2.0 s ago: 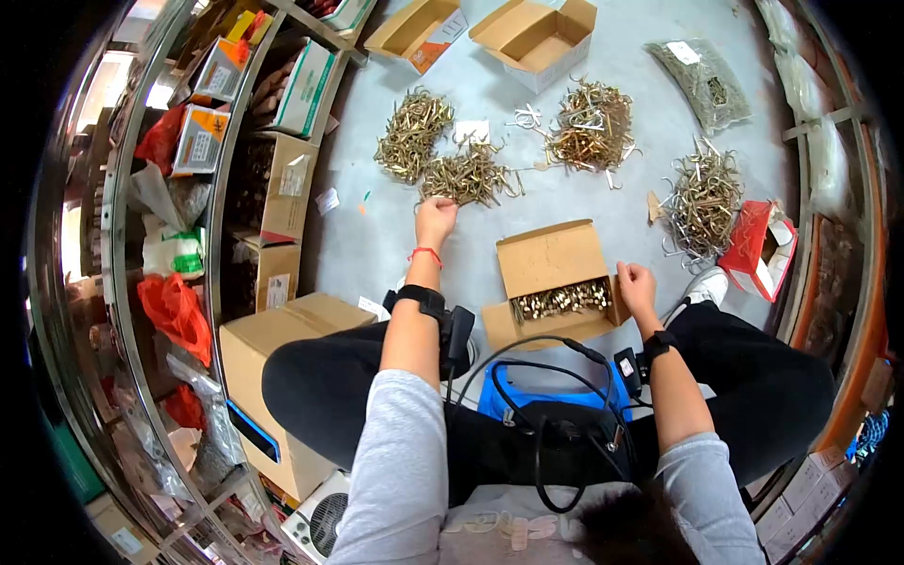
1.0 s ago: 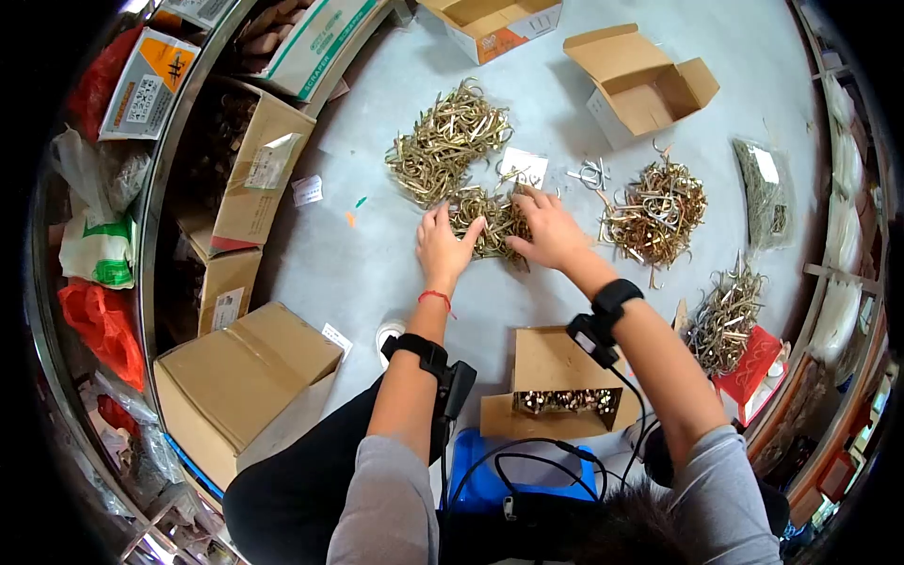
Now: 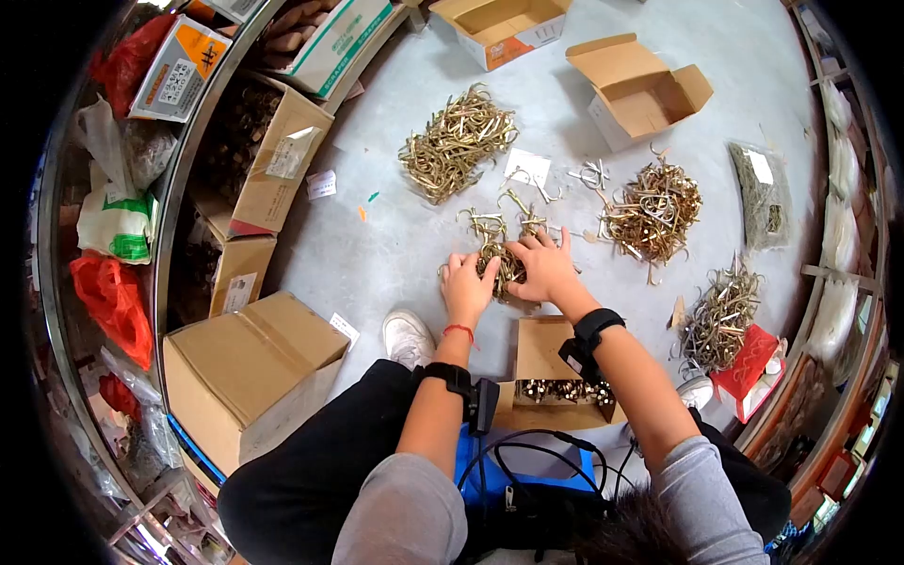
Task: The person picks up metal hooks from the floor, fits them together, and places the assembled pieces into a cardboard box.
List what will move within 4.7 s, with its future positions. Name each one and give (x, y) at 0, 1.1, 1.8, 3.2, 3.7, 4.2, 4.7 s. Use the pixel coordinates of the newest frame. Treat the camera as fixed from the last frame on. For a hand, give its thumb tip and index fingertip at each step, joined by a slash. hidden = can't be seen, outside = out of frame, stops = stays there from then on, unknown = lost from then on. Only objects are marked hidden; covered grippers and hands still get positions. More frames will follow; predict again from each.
small bunch of brass metal hooks: hidden hidden hidden (590, 341) (671, 432) (679, 503) (683, 517)
white paper label: (527, 167) (523, 193) stops
left hand: (496, 263)/(479, 257) (498, 253)/(483, 240) (485, 263)/(478, 263) (602, 359)/(612, 306) (672, 432)/(672, 424) (685, 520)/(683, 500) (682, 520)/(689, 493)
right hand: (513, 287)/(511, 245) (508, 243)/(510, 218) (557, 271)/(553, 260) (641, 347)/(646, 335) (708, 456)/(718, 437) (753, 533)/(761, 528) (690, 536)/(701, 523)

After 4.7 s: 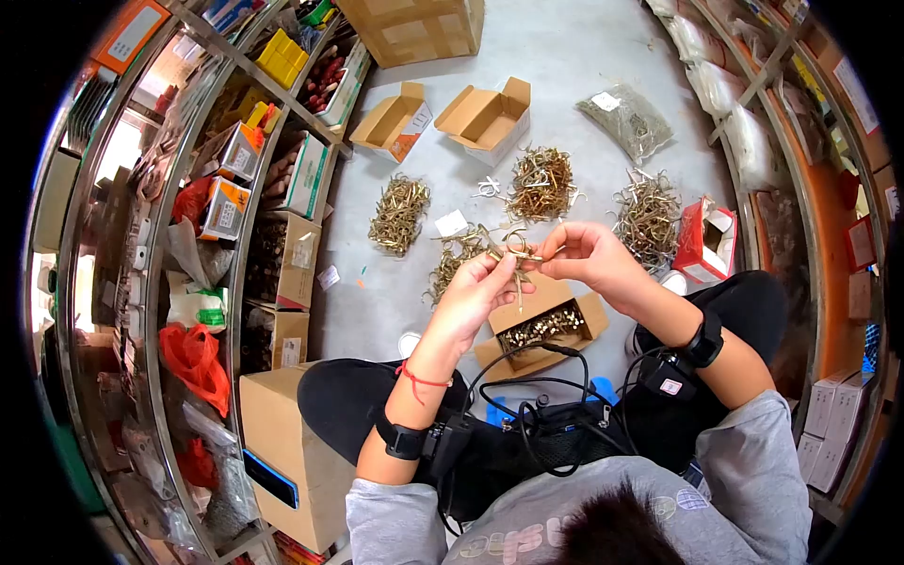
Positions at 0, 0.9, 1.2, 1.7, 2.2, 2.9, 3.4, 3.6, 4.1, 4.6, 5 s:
small bunch of brass metal hooks: (517, 256) (522, 256) (521, 258) (519, 266) (526, 271) (525, 271) (528, 270) (525, 269) stops
left hand: (511, 254)/(529, 252) (520, 259)/(533, 256) (526, 266)/(535, 260) (539, 285)/(543, 285) (549, 296)/(550, 299) (542, 293)/(542, 302) (545, 300)/(548, 295) (542, 297)/(542, 297) (542, 288)/(546, 295) (536, 277)/(547, 284) (531, 273)/(544, 280)
right hand: (544, 268)/(546, 258) (552, 264)/(554, 260) (538, 260)/(540, 254) (535, 279)/(536, 268) (539, 277)/(536, 271) (538, 280)/(535, 272) (542, 269)/(538, 263) (540, 273)/(536, 267) (536, 277)/(531, 270) (547, 272)/(548, 257) (558, 288)/(552, 276)

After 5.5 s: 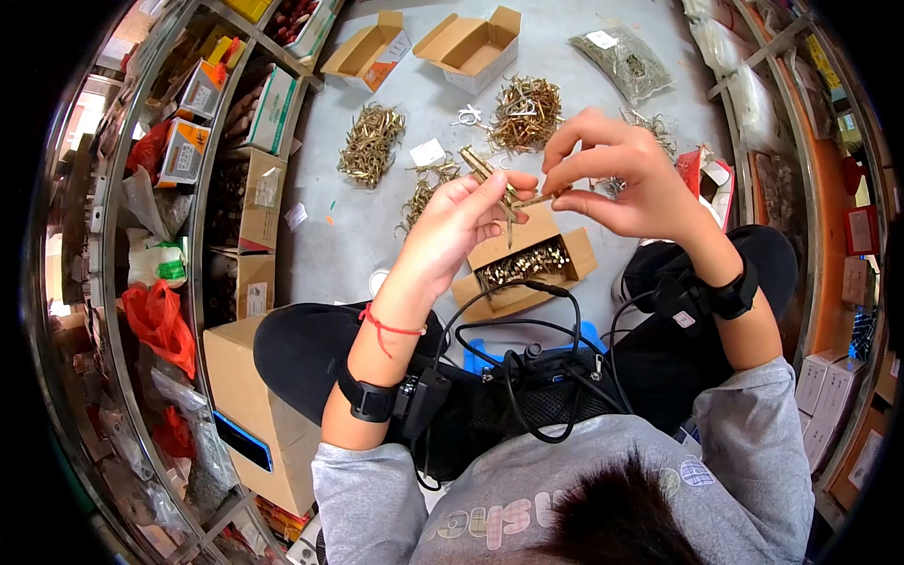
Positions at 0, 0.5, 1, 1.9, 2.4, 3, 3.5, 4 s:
small bunch of brass metal hooks: (494, 184) (530, 208) (541, 212) (545, 222) (553, 207) (544, 223) (571, 184) (540, 238)
left hand: (502, 171)/(531, 185) (549, 229)/(564, 233) (554, 242)/(561, 256) (554, 256)/(559, 272) (525, 193)/(562, 208) (537, 210)/(569, 238) (500, 165)/(544, 182) (472, 155)/(531, 172)
right hand: (565, 204)/(559, 187) (567, 186)/(556, 172) (556, 197)/(534, 171) (563, 202)/(538, 184) (571, 177)/(556, 163) (553, 199)/(532, 186) (593, 155)/(558, 148) (563, 201)/(525, 208)

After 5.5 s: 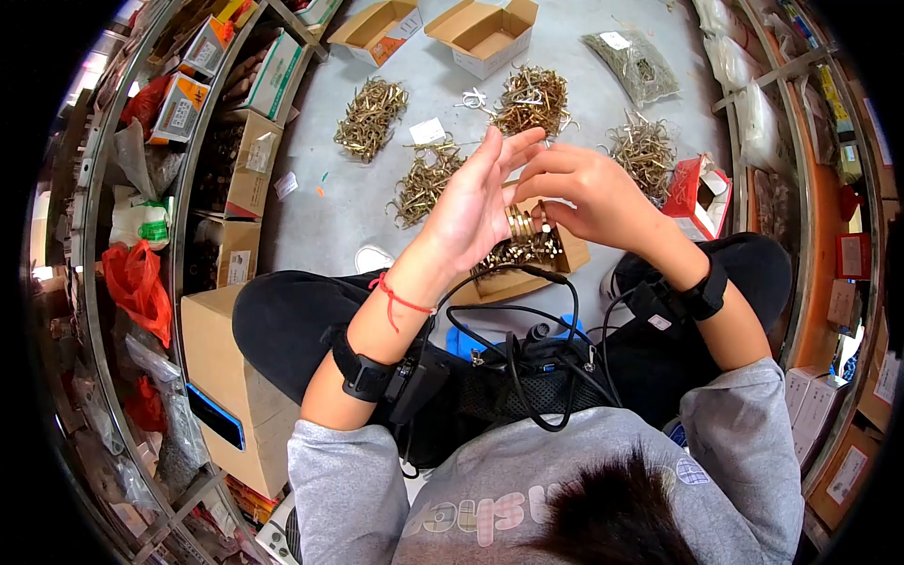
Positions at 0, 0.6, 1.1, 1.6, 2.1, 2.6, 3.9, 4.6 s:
small bunch of brass metal hooks: (523, 223) (515, 215) (515, 205) (514, 201) (516, 196) (515, 189) (507, 189) (505, 190)
left hand: (489, 126)/(543, 138) (474, 117)/(532, 130) (431, 107)/(508, 102) (418, 103)/(496, 90) (405, 101)/(488, 79) (420, 96)/(530, 101) (409, 99)/(520, 102) (409, 97)/(519, 105)
right hand: (551, 205)/(525, 196) (560, 187)/(552, 174) (530, 237)/(513, 193) (519, 239)/(503, 205) (524, 224)/(507, 209) (516, 218)/(504, 198) (537, 206)/(537, 188) (538, 207)/(538, 186)

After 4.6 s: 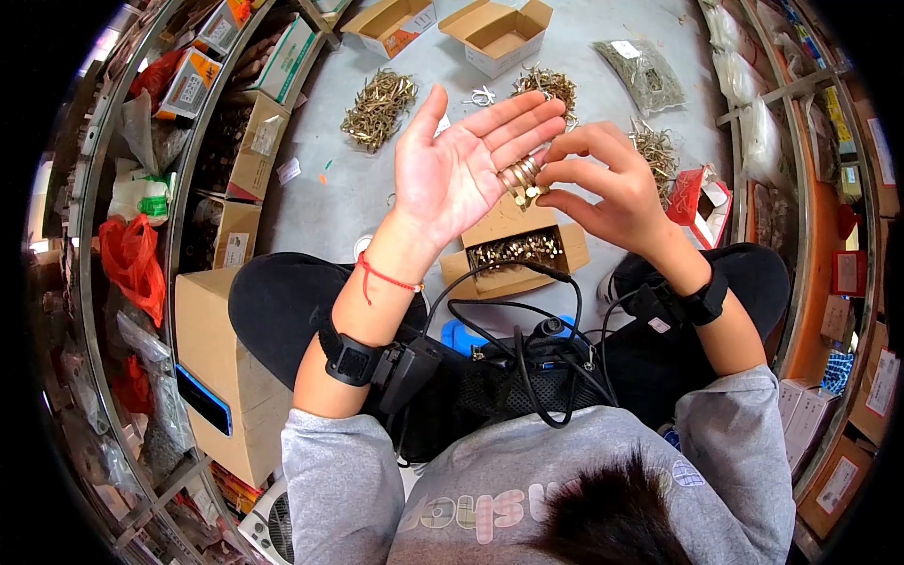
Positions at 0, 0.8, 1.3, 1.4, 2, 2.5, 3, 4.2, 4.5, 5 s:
small bunch of brass metal hooks: (521, 178) (524, 185) (524, 186) (524, 186) (524, 188) (521, 188) (520, 189) (523, 181) (530, 176) (555, 143)
left hand: (434, 80)/(539, 97) (444, 81)/(547, 103) (445, 84)/(546, 105) (446, 83)/(545, 105) (451, 80)/(548, 108) (454, 83)/(549, 112) (454, 89)/(550, 116) (430, 89)/(531, 99) (444, 79)/(531, 90) (557, 169)/(557, 160)
right hand: (551, 198)/(554, 176) (552, 202)/(558, 182) (549, 206)/(558, 186) (550, 203)/(557, 185) (550, 199)/(560, 185) (545, 205)/(546, 185) (543, 214)/(538, 202) (526, 217)/(520, 207) (532, 202)/(525, 201) (552, 169)/(542, 161)

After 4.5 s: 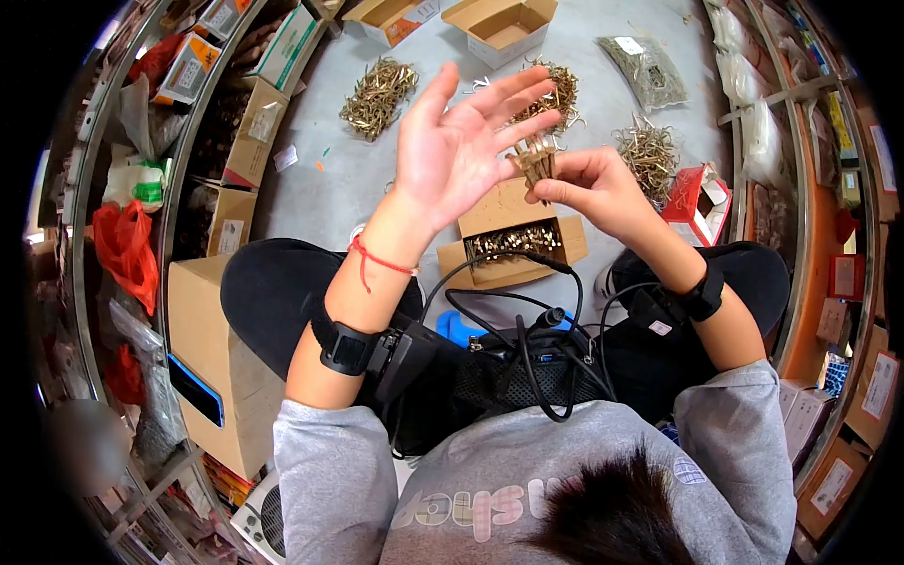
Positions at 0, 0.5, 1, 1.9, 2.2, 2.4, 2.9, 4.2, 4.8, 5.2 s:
small bunch of brass metal hooks: (535, 162) (561, 131) (548, 144) (550, 129) (552, 132) (553, 131) (553, 125) stops
left hand: (451, 60)/(540, 75) (563, 157)/(562, 149) (549, 140)/(561, 143) (541, 127)/(556, 132) (550, 134)/(562, 145) (548, 135)/(561, 137) (547, 129)/(558, 131) (541, 123)/(559, 128) (552, 128)/(569, 128) (553, 127)/(569, 128)
right hand: (537, 189)/(529, 188) (557, 156)/(547, 149) (546, 168)/(535, 162) (559, 147)/(543, 139) (552, 155)/(541, 142) (552, 154)/(543, 139) (552, 152)/(545, 136) (552, 155)/(545, 137) (551, 158)/(545, 146) (551, 158)/(546, 144)

